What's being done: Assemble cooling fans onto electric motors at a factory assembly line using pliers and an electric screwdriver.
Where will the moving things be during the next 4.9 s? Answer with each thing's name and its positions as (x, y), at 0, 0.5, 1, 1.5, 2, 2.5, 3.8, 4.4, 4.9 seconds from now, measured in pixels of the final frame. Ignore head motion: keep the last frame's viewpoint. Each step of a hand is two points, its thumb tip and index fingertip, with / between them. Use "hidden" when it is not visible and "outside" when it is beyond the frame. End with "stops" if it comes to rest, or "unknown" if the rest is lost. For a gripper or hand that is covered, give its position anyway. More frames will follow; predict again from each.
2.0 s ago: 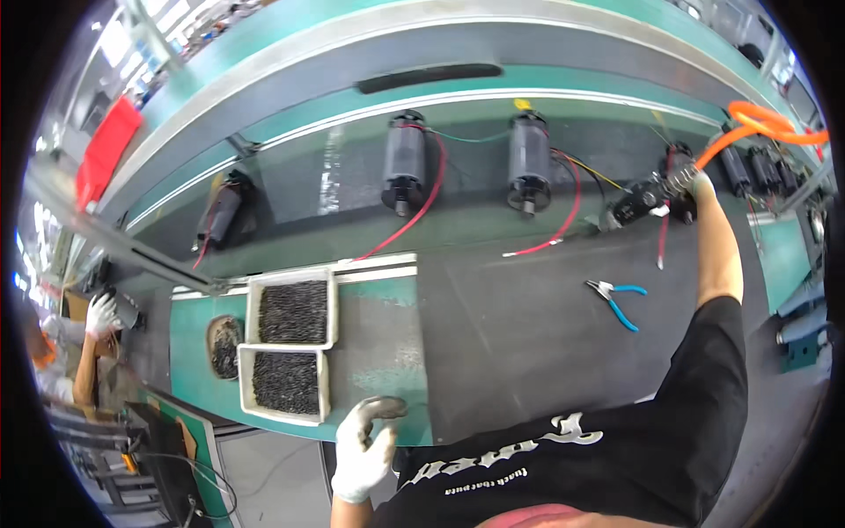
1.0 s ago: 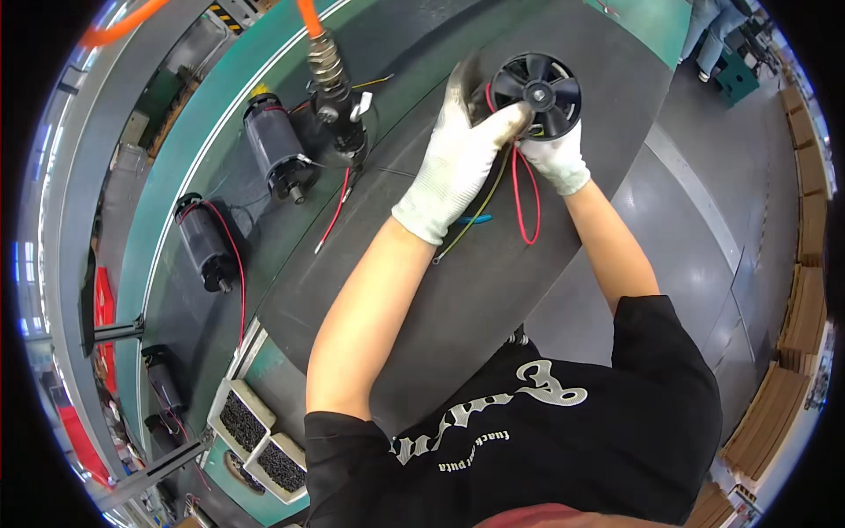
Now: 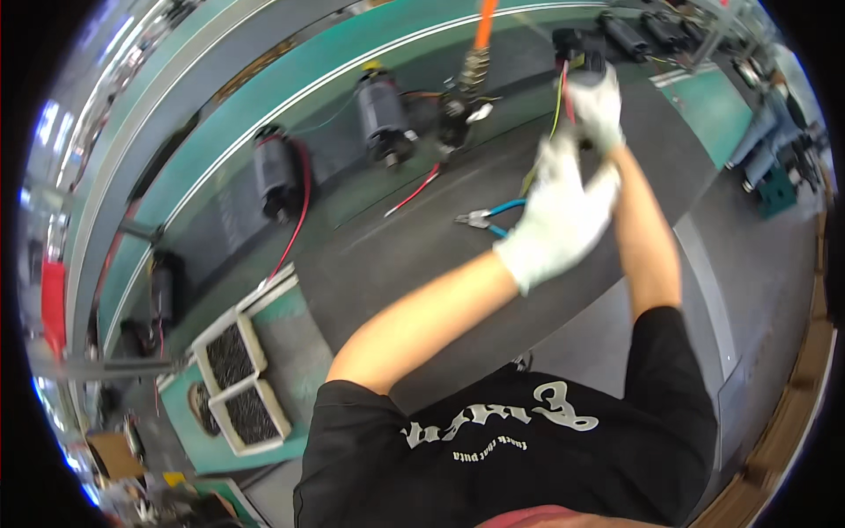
grey cylindrical motor with black fan: (582, 66) (495, 86) stops
grey cylindrical motor with black fan: (383, 116) (383, 116) (375, 115) (369, 233) (369, 275) stops
black power screwdriver with orange hose: (457, 116) (457, 116) (457, 116) (457, 116) (551, 80) (519, 88) (437, 307) (455, 285) (418, 285)
small black screw: hidden hidden hidden hidden hidden hidden hidden (205, 370) (345, 333)
left hand: (612, 176)/(576, 122) (311, 399)/(328, 388) (299, 427)/(312, 415) (277, 423)/(292, 411) (215, 403)/(206, 399) (208, 358)/(199, 351) (209, 345)/(203, 342) (217, 362)/(211, 356) (321, 346)/(341, 327)
right hand: (562, 87)/(589, 66) (496, 127)/(496, 107) (357, 132)/(376, 102) (372, 261)/(401, 198) (587, 84)/(591, 79) (572, 70)/(567, 58) (438, 320)/(426, 238) (454, 290)/(450, 217) (407, 287)/(382, 227)

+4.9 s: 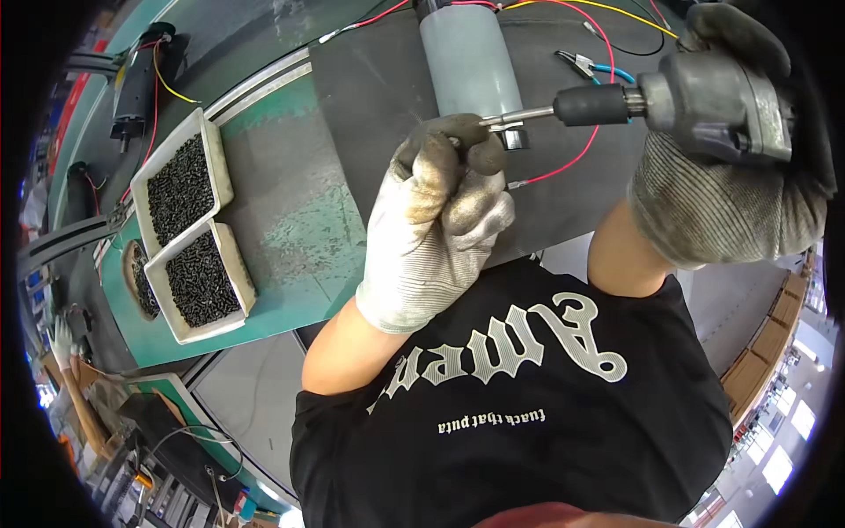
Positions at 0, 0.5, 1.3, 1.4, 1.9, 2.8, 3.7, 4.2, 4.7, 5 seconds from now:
grey cylindrical motor with black fan: (470, 63) (470, 63) (477, 95) (493, 93) (526, 104) (531, 81) (524, 78) stops
black power screwdriver with orange hose: (739, 108) (720, 139) (657, 130) (657, 136) (664, 163) (711, 159) (708, 137) (711, 127) (700, 124) (693, 122)
small black screw: (481, 124) (494, 158) (509, 169) (517, 169) hidden hidden hidden hidden hidden hidden
left hand: (413, 140)/(468, 113) (444, 153)/(479, 143) (485, 171)/(498, 170) (509, 176)/(498, 172) (531, 188)/(528, 176) (529, 173)/(541, 176) (199, 250)/(184, 253) (195, 255)/(178, 251) (195, 254)/(193, 250) (200, 273)/(194, 262)

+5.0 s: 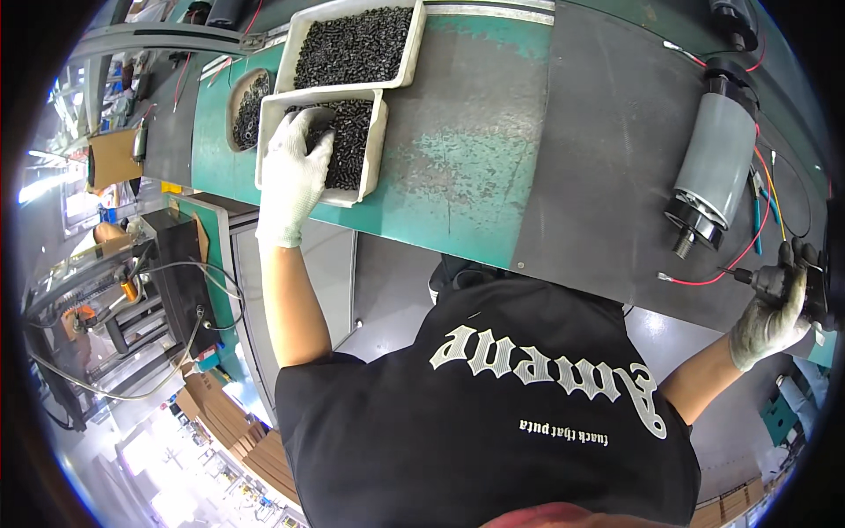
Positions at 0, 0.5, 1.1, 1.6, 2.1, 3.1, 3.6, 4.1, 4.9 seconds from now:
grey cylindrical motor with black fan: (716, 156) (716, 156) (716, 156) (716, 156) (716, 156) (704, 181) (709, 164) (716, 167) (724, 167)
black power screwdriver with orange hose: (799, 286) (796, 284) (808, 333) (784, 406) (773, 353) (779, 301) (796, 312) hidden hidden
blue-handled pliers: (758, 189) (758, 189) (758, 189) (758, 189) (758, 189) (758, 189) (758, 189) (758, 189) (787, 268)
left hand: (327, 133)/(326, 120) (336, 136)/(337, 120) (377, 234)/(397, 207) (693, 292)/(700, 299) (670, 270)/(663, 297) (676, 230)/(684, 242) (682, 237)/(684, 246) (678, 267)/(670, 244) (267, 90)/(259, 84)

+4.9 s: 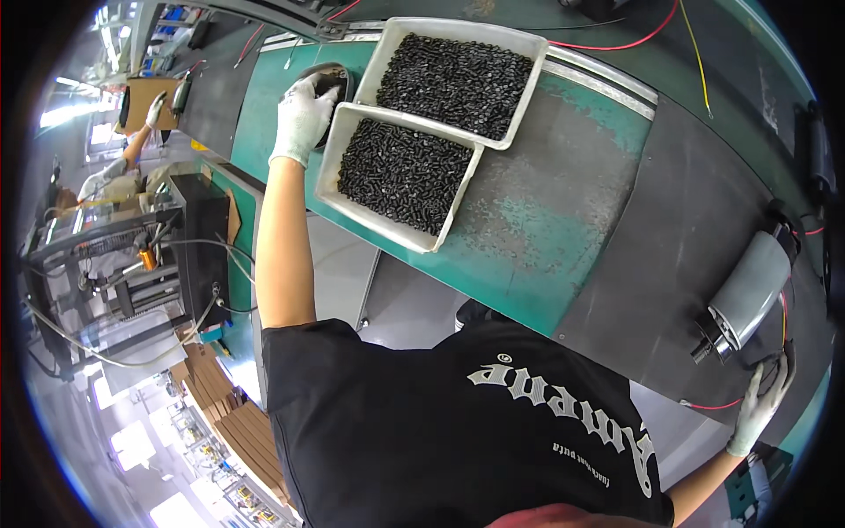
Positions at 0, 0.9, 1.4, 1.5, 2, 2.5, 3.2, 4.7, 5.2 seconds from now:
grey cylindrical motor with black fan: (750, 284) (750, 284) (750, 284) (750, 284) (750, 284) (750, 284) (743, 259) (730, 371) (801, 356)
blue-handled pliers: (776, 370) (784, 369) (791, 379) (796, 380) (778, 366) (778, 361) (798, 259) (784, 303) (782, 275)
small black retaining ring: hidden hidden hidden hidden (757, 330) (769, 311) hidden hidden hidden
left hand: (332, 88)/(324, 78) (310, 82)/(312, 78) (313, 80)/(313, 71) (326, 73)/(331, 58) (775, 338)/(797, 289) (777, 293)/(797, 252) (795, 208)/(765, 162) (707, 443)/(774, 399) (692, 349)/(727, 309)
right hand: (767, 366)/(783, 348) (779, 374)/(790, 373) (793, 386)/(796, 377) (796, 388)/(801, 370) (766, 387)/(806, 337) (773, 389)/(810, 345) (796, 282)/(793, 268) (769, 329)/(798, 308) (800, 367)/(800, 348)

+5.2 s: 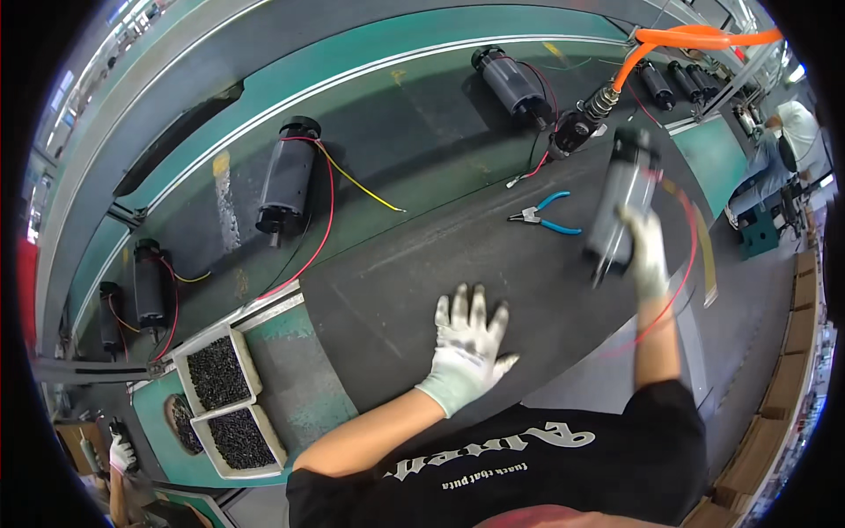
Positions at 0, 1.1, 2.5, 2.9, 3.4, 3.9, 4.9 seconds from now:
grey cylindrical motor with black fan: (623, 202) (570, 148) (516, 281) stops
grey cylindrical motor with black fan: (288, 178) (288, 178) (337, 238) (350, 267) (350, 267) (350, 267) (352, 289)
black power screwdriver with orange hose: (577, 129) (577, 129) (577, 129) (577, 129) (568, 107) (373, 409) (405, 344)
small black screw: hidden hidden hidden hidden hidden (328, 386) (388, 364)
left hand: (516, 352)/(504, 302) (504, 348)/(493, 302) (210, 381)/(198, 372) (219, 363)/(206, 347) (229, 397)/(227, 385) (301, 388)/(330, 376) (360, 338)/(376, 329)
right hand: (626, 210)/(615, 201) (575, 168)/(591, 128) (382, 302)/(397, 300) (425, 303)/(431, 304) (557, 134)/(550, 114) (414, 370)/(367, 263) (440, 304)/(432, 252)

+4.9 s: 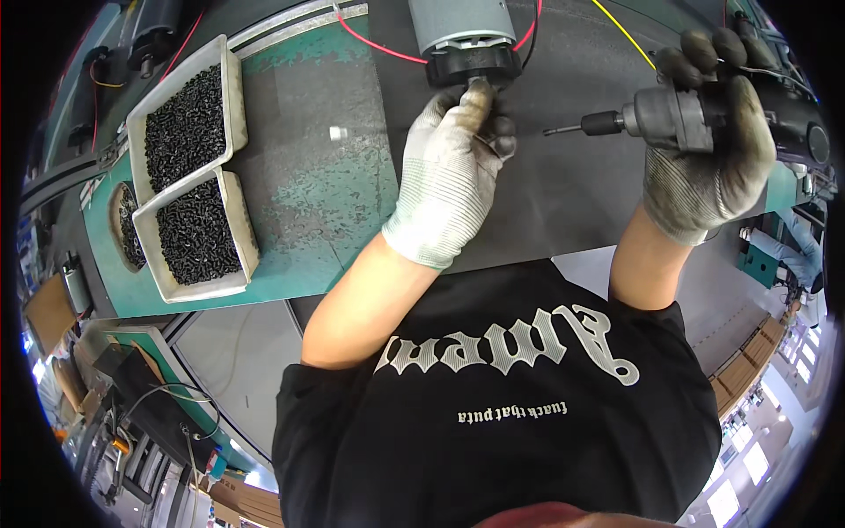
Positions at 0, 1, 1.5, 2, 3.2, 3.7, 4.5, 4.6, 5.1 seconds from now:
grey cylindrical motor with black fan: (463, 24) (466, 21) outside (467, 23) stops
black power screwdriver with orange hose: (723, 119) (657, 69) (695, 100) (713, 118) (721, 126) (759, 148) (747, 144) (739, 140) (734, 149)
small black screw: hidden hidden hidden hidden (209, 215) (499, 157) (519, 145) (517, 147) (537, 159)
left hand: (466, 86)/(488, 84) (471, 100)/(495, 97) (520, 111)/(498, 112) (181, 225)/(170, 227) (170, 230)/(192, 202) (466, 139)/(479, 106) (492, 137)/(514, 98) (493, 146)/(515, 107) (522, 157)/(532, 126)
right hand: (742, 104)/(751, 51) outside unknown

